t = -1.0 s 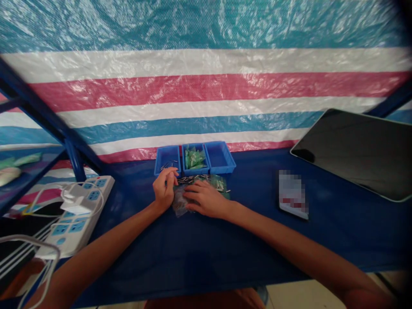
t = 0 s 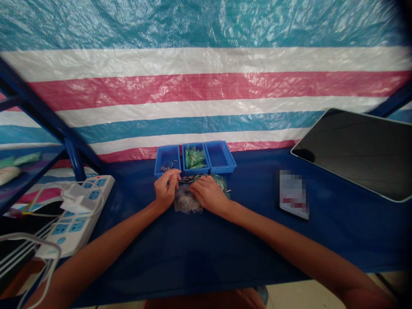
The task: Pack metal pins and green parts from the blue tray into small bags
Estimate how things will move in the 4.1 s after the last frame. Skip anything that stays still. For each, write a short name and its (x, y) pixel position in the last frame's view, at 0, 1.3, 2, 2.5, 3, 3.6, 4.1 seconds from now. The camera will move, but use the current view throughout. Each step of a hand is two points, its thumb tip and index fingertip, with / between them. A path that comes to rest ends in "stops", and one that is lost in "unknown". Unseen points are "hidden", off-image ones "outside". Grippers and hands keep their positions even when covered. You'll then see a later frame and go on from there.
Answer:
left hand: (176, 176)/(181, 173) (191, 183)/(192, 177) (191, 184)/(193, 179) (189, 182)/(191, 180) (193, 185)/(192, 176) (190, 184)/(192, 179) (190, 184)/(192, 179)
right hand: (192, 190)/(193, 192) (202, 179)/(199, 179) (204, 178)/(202, 182) (203, 180)/(199, 183) (203, 179)/(200, 179) (198, 184)/(196, 182) (198, 183)/(197, 184)

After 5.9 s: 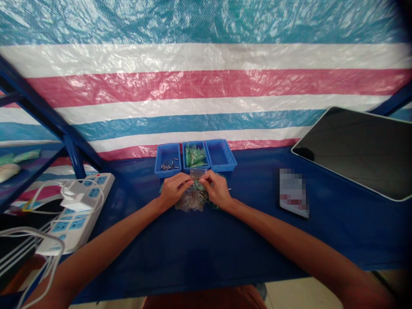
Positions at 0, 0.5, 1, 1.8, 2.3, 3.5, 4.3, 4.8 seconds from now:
left hand: (191, 183)/(193, 182) (191, 182)/(191, 182) (190, 183)/(190, 184) (191, 183)/(189, 186) (190, 184)/(186, 189) (187, 180)/(188, 174) (191, 183)/(193, 180) (189, 182)/(191, 179)
right hand: (201, 179)/(203, 184) (200, 180)/(201, 185) (199, 182)/(198, 183) (198, 183)/(198, 185) (198, 183)/(196, 184) (198, 182)/(197, 184) (201, 179)/(196, 181) (199, 182)/(196, 178)

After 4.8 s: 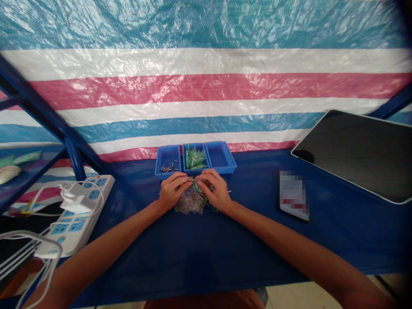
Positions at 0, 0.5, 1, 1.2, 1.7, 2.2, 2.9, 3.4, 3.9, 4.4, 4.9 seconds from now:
small clear plastic bag: (194, 183) (194, 183) (193, 183) (193, 183) (194, 183) (194, 184) (192, 185) (193, 183) (210, 162) (217, 156) (217, 156)
right hand: (200, 184)/(196, 180) (200, 184)/(197, 183) (200, 183)/(196, 183) (200, 184)/(196, 184) (200, 183)/(197, 184) (200, 183)/(197, 184) (196, 188)/(194, 185) (198, 184)/(195, 182) (212, 167)/(210, 167) (208, 176)/(209, 178) (223, 210)/(214, 189)

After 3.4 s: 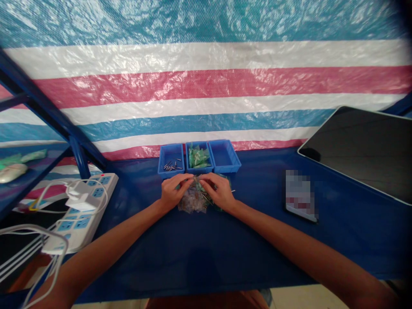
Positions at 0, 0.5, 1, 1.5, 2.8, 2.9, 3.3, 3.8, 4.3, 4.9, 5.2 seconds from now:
small clear plastic bag: (196, 181) (214, 160) (221, 154) stops
metal pin: hidden hidden hidden hidden hidden hidden (207, 175) (200, 174) (200, 176) stops
right hand: (202, 183)/(198, 181) (216, 165)/(213, 165) (211, 174)/(212, 176) (227, 209)/(218, 188) (213, 192)/(213, 185) (212, 190)/(212, 185) (214, 179)/(215, 180) (207, 171)/(206, 174) (207, 176)/(205, 177) (204, 178)/(203, 180) (204, 179)/(201, 179)

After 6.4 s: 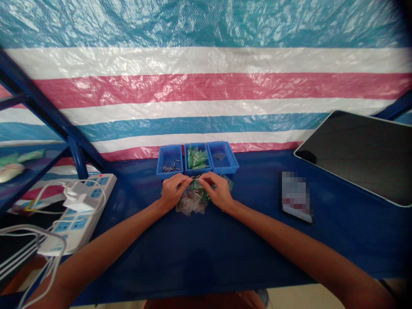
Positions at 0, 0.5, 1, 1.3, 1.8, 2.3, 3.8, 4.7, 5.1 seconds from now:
left hand: (190, 180)/(190, 183) (191, 182)/(192, 183) (191, 182)/(192, 180) (191, 181)/(192, 182) (192, 183)/(192, 182) (190, 181)/(191, 182) (188, 181)/(191, 177) (187, 179)/(192, 169) (191, 181)/(193, 180)

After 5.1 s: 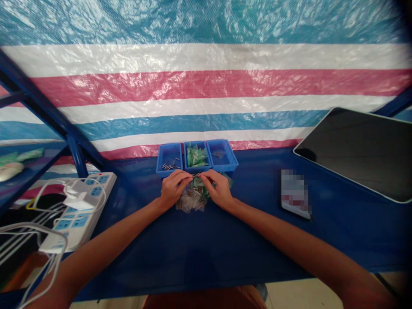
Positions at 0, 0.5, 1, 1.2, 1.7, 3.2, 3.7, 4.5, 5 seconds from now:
small clear plastic bag: hidden (192, 185) (191, 185) (191, 185) (193, 181) (185, 187) stops
left hand: (191, 180)/(193, 178) (190, 180)/(191, 179) (189, 180)/(190, 179) (189, 180)/(189, 179) (190, 179)/(191, 176) (182, 179)/(188, 184) (180, 180)/(186, 188) stops
right hand: (203, 178)/(198, 179) (197, 185)/(195, 182) (196, 186)/(195, 186) (197, 185)/(195, 186) (203, 179)/(200, 181) (210, 187)/(208, 179) (219, 197)/(205, 186) (221, 205)/(215, 201) (220, 204)/(216, 205)

